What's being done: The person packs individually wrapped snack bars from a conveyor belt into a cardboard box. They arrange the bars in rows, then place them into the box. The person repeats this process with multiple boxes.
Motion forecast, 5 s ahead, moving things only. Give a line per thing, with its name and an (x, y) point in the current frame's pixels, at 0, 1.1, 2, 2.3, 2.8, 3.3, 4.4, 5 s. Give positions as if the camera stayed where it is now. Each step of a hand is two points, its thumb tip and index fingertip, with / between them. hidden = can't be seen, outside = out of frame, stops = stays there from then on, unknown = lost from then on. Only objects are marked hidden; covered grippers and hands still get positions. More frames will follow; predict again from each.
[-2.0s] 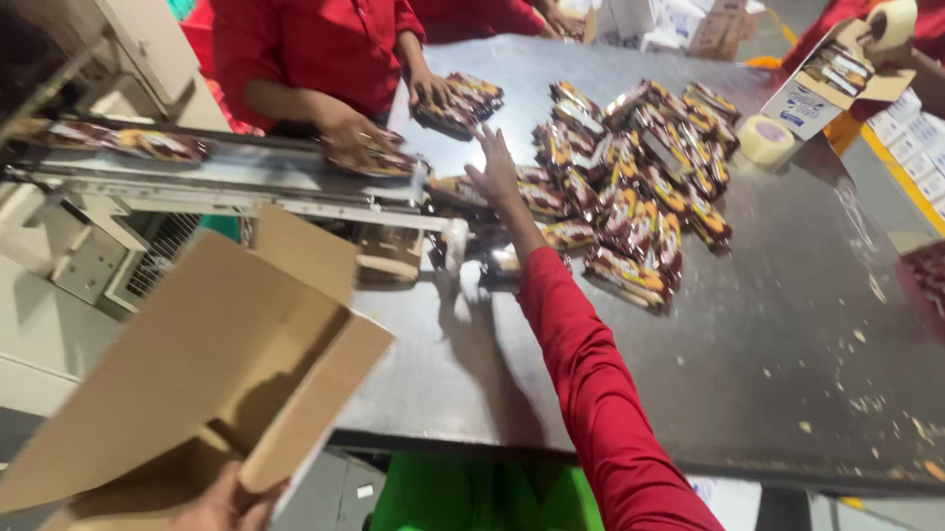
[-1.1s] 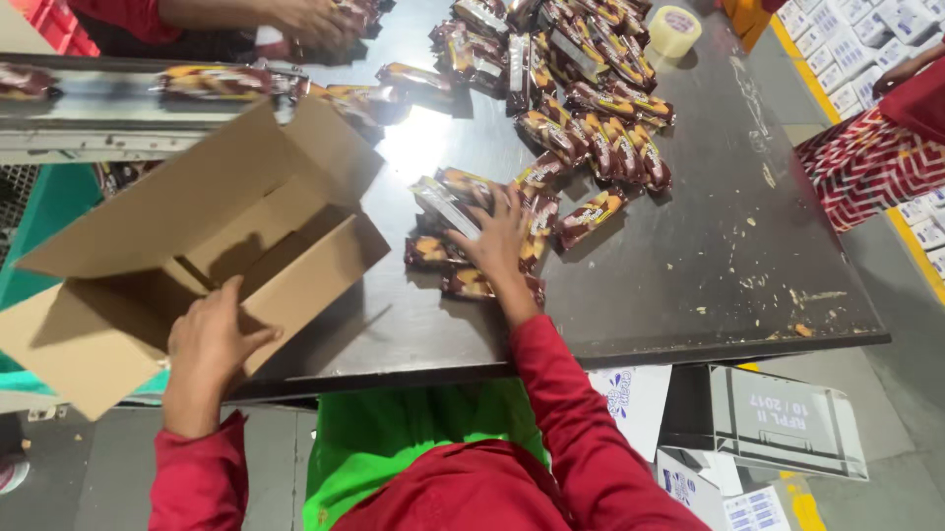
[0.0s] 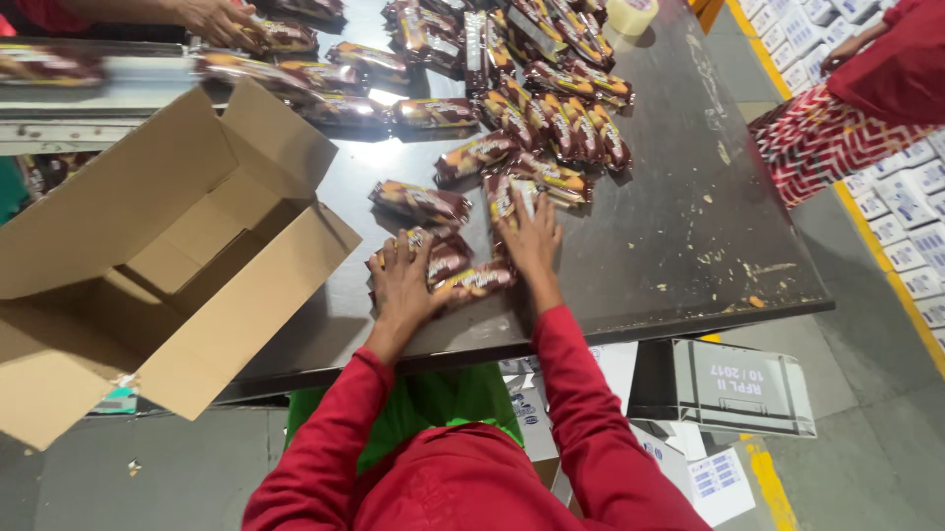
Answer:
open cardboard box: (162, 265) (162, 265) (162, 265) (145, 253) (165, 272) stops
row of brown wrapped snack bars: (461, 254) (429, 295) (456, 289) (457, 294) (465, 292) (428, 294) (165, 238) (197, 245)
left hand: (463, 295)/(426, 235) (418, 309)/(373, 264) (346, 280)/(315, 235) (276, 292)/(246, 249) (416, 282)/(374, 272) (359, 323)/(265, 316) (146, 277)/(105, 247) (184, 289)/(164, 243)
right hand: (498, 225)/(519, 194) (549, 218)/(549, 181) (543, 273)/(547, 271) (537, 278)/(546, 272) (528, 275)/(545, 272) (495, 287)/(564, 249) (230, 196)/(194, 164) (252, 250)/(222, 218)

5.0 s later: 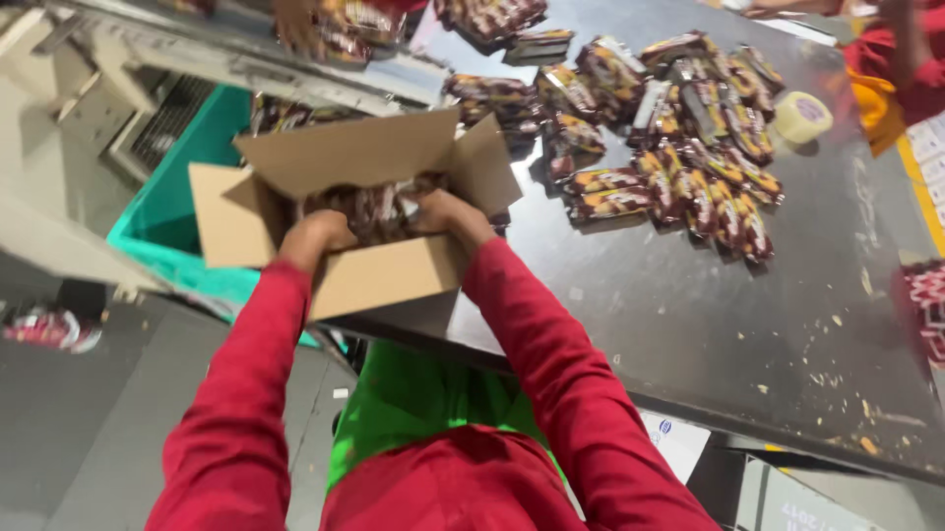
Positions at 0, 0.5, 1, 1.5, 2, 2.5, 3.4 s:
row of brown wrapped snack bars: (375, 211) (386, 231) stops
row of brown wrapped snack bars: hidden (586, 208) (581, 186) (562, 256) (559, 257) (569, 268) (571, 334)
left hand: (350, 243)/(350, 202) (551, 263)/(528, 222) (538, 246)/(512, 214) (527, 258)/(529, 221) (548, 258)/(527, 219) (548, 251)/(527, 238) (537, 331)/(532, 290)
right hand: (410, 229)/(397, 196) (595, 177)/(630, 172) (566, 198)/(598, 171) (613, 220)/(622, 208) (550, 213)/(564, 186) (643, 253)/(642, 241) (611, 387)/(642, 363)

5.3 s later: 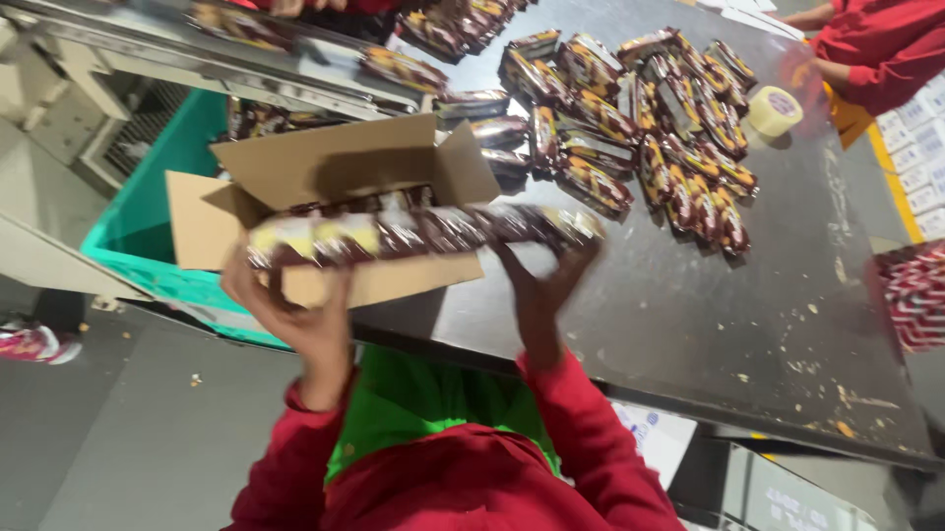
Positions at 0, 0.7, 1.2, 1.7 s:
row of brown wrapped snack bars: (425, 233) (349, 198) (342, 214) (345, 216)
left hand: (351, 267)/(252, 245) (302, 203)/(271, 152) (340, 253)/(317, 202) (315, 245)/(303, 193)
right hand: (503, 249)/(586, 229) (412, 158)/(418, 119) (382, 233)/(367, 188) (381, 236)/(370, 190)

